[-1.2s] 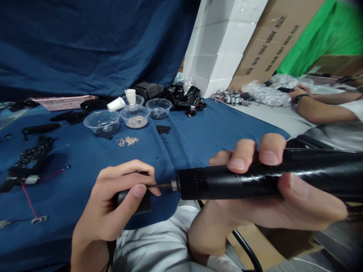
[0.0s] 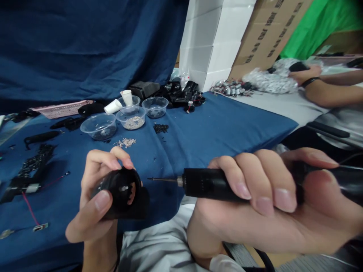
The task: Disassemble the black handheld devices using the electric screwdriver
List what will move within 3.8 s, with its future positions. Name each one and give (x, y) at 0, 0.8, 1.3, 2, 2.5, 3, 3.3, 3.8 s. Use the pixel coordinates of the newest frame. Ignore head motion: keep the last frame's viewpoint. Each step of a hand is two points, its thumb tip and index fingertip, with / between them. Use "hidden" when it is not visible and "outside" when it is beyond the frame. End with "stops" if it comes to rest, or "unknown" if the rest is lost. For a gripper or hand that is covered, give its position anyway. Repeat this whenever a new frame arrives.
black electric screwdriver: (284, 185) (268, 182) (269, 195) (254, 161) (209, 133) (234, 146) (243, 151) (248, 156)
black handheld device: (120, 194) hidden hidden (123, 192) (109, 185) (135, 183) (142, 180) (141, 180)
right hand: (313, 167)/(320, 168) (252, 145)/(282, 165) unknown

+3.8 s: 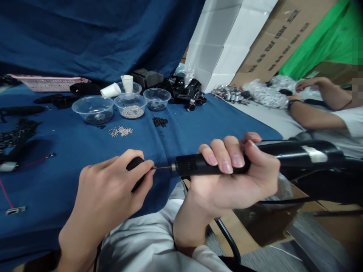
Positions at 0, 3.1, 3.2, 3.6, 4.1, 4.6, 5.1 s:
black electric screwdriver: (255, 159) (289, 193) (297, 184) (222, 126) (217, 127) (280, 147) (265, 147)
black handheld device: (137, 171) (132, 180) (135, 172) (139, 157) (130, 172) (116, 138) (125, 146)
left hand: (146, 164)/(148, 168) (127, 157)/(140, 179) unknown

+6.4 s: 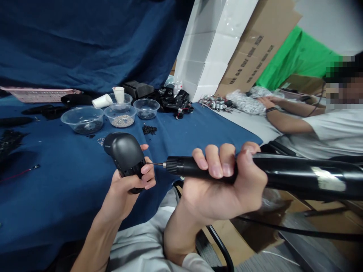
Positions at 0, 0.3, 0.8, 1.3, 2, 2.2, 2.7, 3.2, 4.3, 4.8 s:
black electric screwdriver: (264, 171) (265, 173) (260, 173) (242, 198) hidden (241, 198) (170, 117) (212, 139) (235, 163) (240, 165)
black handheld device: (126, 156) (127, 157) (128, 158) (142, 165) (137, 166) (135, 163) (98, 156) (97, 155) (108, 158) (107, 157)
left hand: (147, 182)/(145, 148) (147, 185)/(145, 153) (148, 182)/(147, 157) (151, 206)/(159, 170) (141, 210)/(152, 174) (147, 199)/(151, 169) (123, 166)/(118, 150) (127, 150)/(121, 144) (141, 156)/(131, 149) (143, 160)/(134, 153)
right hand: (243, 148)/(248, 158) (236, 145)/(242, 158) (231, 149)/(240, 154) unknown

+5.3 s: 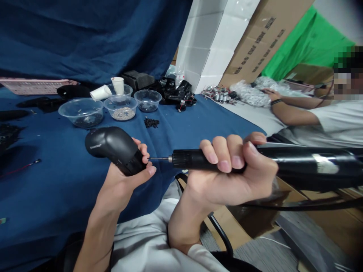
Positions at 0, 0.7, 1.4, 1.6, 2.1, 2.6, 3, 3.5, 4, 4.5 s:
black electric screwdriver: (267, 161) (259, 163) (229, 146) (225, 147) (220, 159) (134, 94) (114, 95) (115, 95) (214, 141) (229, 146)
black handheld device: (118, 149) (130, 150) (135, 150) (136, 149) (128, 151) (50, 166) (55, 163) (57, 161) (77, 154) (113, 155)
left hand: (156, 168)/(140, 146) (157, 179)/(149, 151) (153, 177)/(152, 156) (152, 177)/(153, 155) (145, 162)/(142, 149) (78, 152)/(69, 152) (83, 152)/(75, 150) (84, 148)/(78, 144) (110, 143)/(106, 140) (154, 158)/(145, 150)
right hand: (245, 146)/(256, 144) (227, 150)/(246, 145) (183, 136)/(206, 139) (182, 140)/(206, 140) (197, 153)/(225, 135) (112, 88)/(130, 88) (92, 89)/(108, 89) (93, 89)/(111, 89) (228, 121)/(229, 129) (245, 131)/(240, 139)

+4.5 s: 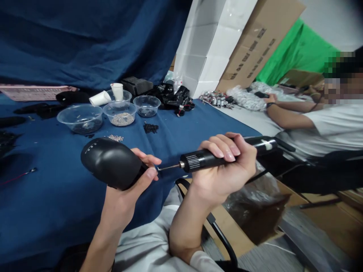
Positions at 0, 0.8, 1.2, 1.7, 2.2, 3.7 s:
black electric screwdriver: (230, 153) (228, 154) (230, 154) (245, 161) (252, 166) (321, 182)
black handheld device: (113, 164) (111, 165) (106, 169) (102, 169) (91, 179) (182, 144)
left hand: (155, 166)/(145, 158) (153, 165)/(143, 159) (153, 165)/(141, 161) (159, 184)/(135, 154) (155, 186)/(135, 162) (177, 157)/(176, 141)
right hand: (245, 138)/(241, 146) (243, 138)/(238, 145) (242, 139)/(238, 146) (256, 144)/(249, 147) (235, 151)/(244, 146) (304, 166)/(314, 167)

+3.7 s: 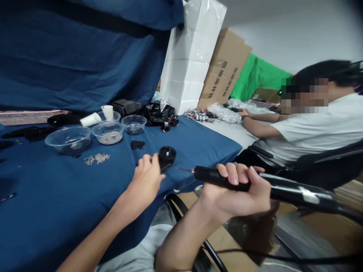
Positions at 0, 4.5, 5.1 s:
black electric screwdriver: (261, 184) (178, 156) (178, 156)
black handheld device: (165, 159) (187, 141) (187, 141)
black housing half shell: hidden outside (16, 169)
motor assembly with wires and circuit board: hidden (32, 202) (42, 202)
left hand: (161, 171)/(160, 156) outside (19, 158)/(50, 154)
right hand: (248, 172)/(257, 172) (11, 177)/(14, 167) (40, 171)/(52, 178)

